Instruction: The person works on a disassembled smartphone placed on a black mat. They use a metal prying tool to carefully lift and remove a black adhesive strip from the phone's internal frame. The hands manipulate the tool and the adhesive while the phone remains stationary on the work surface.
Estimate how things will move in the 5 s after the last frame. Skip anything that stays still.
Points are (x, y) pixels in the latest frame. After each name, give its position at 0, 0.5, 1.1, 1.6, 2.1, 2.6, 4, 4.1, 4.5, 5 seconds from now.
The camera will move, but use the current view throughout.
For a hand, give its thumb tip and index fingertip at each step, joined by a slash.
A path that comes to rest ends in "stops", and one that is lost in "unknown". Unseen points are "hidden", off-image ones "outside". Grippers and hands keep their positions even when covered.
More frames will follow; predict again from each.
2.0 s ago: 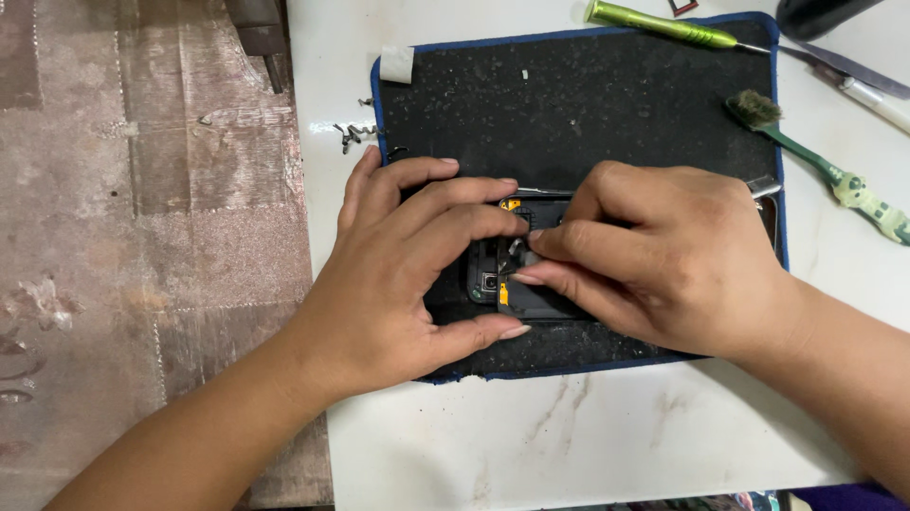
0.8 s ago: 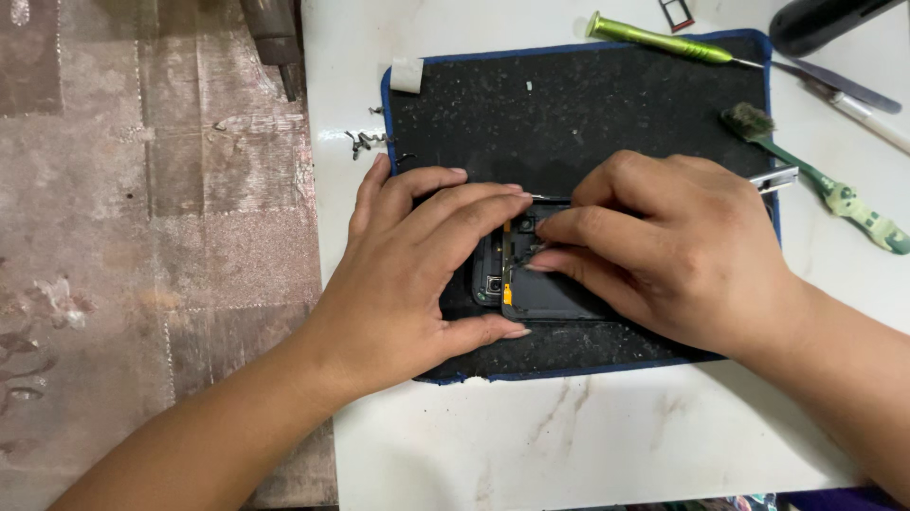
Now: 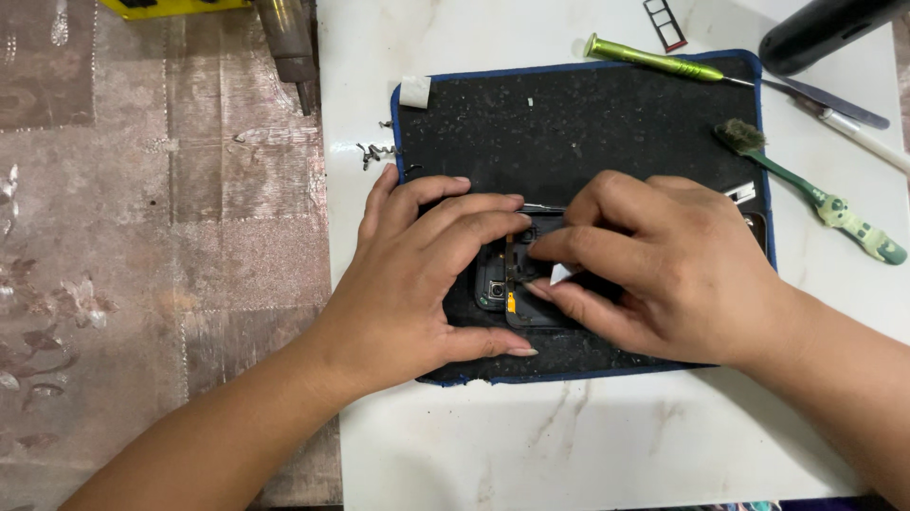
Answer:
metal prying tool: (739, 194) (721, 191) (719, 184) (602, 222) (573, 215) hidden (588, 170) (589, 167) (599, 164) (604, 137)
left hand: (528, 363)/(520, 225) (527, 353)/(522, 225) (525, 349)/(525, 228) (526, 341)/(517, 250) (527, 348)/(519, 207) (527, 345)/(517, 196) (521, 350)/(518, 211) (521, 350)/(518, 211) (517, 353)/(513, 204) (522, 355)/(510, 186)
right hand: (550, 292)/(546, 256) (565, 306)/(545, 278) (573, 310)/(547, 282) (610, 232)/(569, 149) (598, 219)/(581, 197) (603, 218)/(567, 197) (610, 162)/(605, 149) (613, 164)/(610, 154) (616, 163)/(622, 154) (639, 135)/(630, 127)

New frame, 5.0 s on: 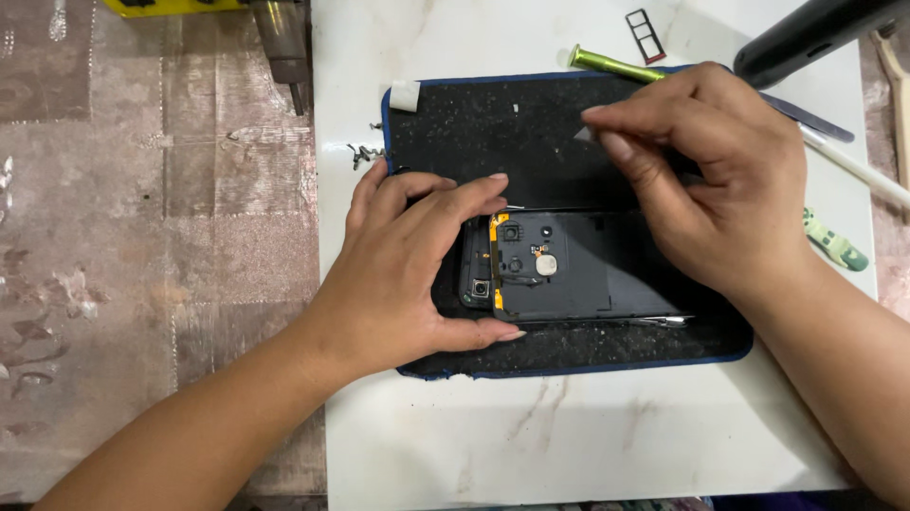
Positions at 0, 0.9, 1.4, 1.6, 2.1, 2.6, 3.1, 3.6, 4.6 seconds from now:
metal prying tool: (584, 135) (674, 186) (727, 217) (701, 216) (707, 212) (707, 216) (702, 213) (699, 212) (691, 203)
left hand: (509, 344)/(498, 180) (520, 354)/(499, 188) (517, 353)/(501, 191) (513, 351)/(500, 193) (516, 348)/(503, 188) (517, 351)/(504, 190) (517, 351)/(505, 189) (519, 351)/(506, 188) (516, 347)/(510, 200)
right hand: (616, 133)/(607, 125) (596, 171)/(581, 155) (555, 271)/(534, 246) (550, 288)/(515, 261) (552, 282)/(518, 255) (552, 288)/(516, 265) (535, 293)/(518, 267) (522, 292)/(520, 267) (529, 298)/(538, 276)

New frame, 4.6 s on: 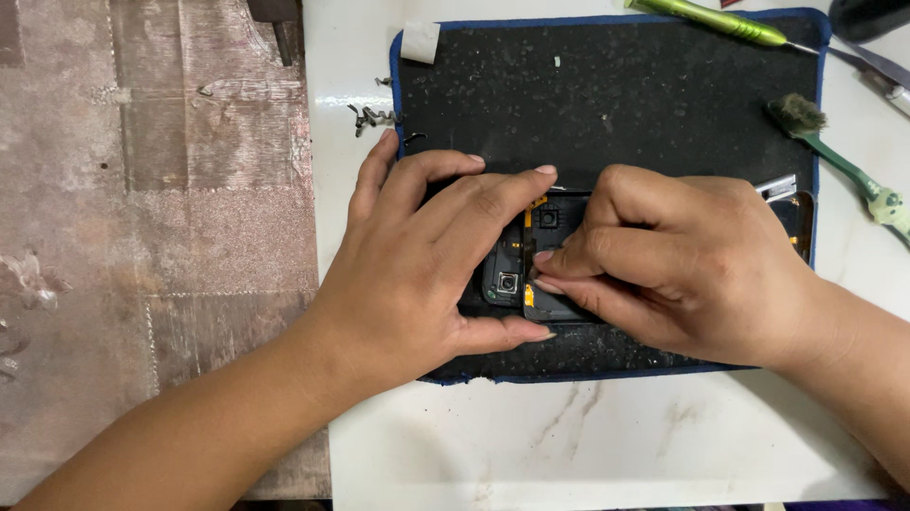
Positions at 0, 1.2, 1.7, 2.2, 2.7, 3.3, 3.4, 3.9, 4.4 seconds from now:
metal prying tool: (775, 189) (765, 181) (762, 178) (763, 170) (802, 177) (763, 178) (761, 182) stops
black adhesive strip: (536, 273) (543, 287) (547, 295) (551, 306) (538, 271) (531, 287) (530, 290) (529, 294) (537, 298)
right hand: (556, 292)/(568, 268) (574, 307)/(571, 284) (569, 316)/(574, 291) (579, 323)/(589, 301) (594, 265)/(581, 246) (554, 311)/(549, 274) (550, 303)/(554, 280) (544, 307)/(554, 288) (554, 303)/(556, 285)

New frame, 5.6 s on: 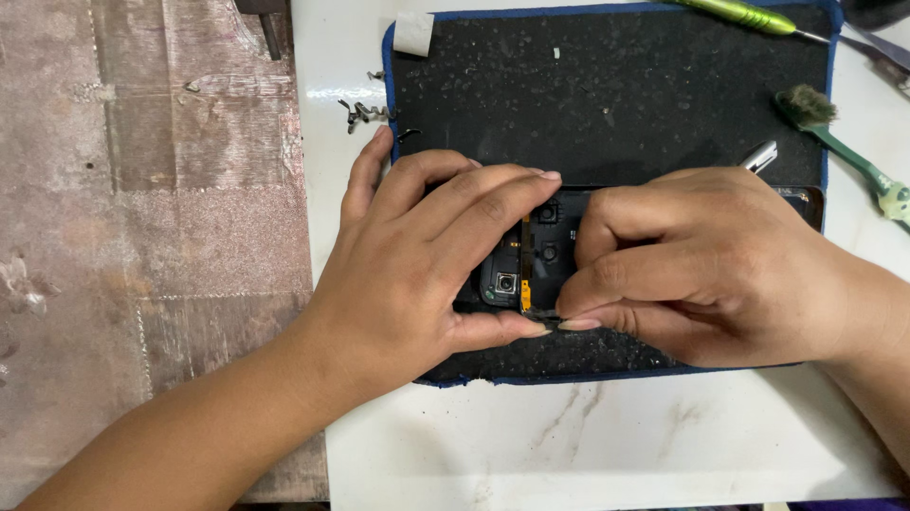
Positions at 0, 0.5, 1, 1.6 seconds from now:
metal prying tool: (759, 158) (756, 156) (790, 149) (809, 149)
black adhesive strip: (549, 318) (553, 322) (544, 305) (545, 288)
right hand: (586, 332)/(578, 316) (589, 336)/(583, 318) (590, 325)/(582, 298) (580, 280)/(566, 237)

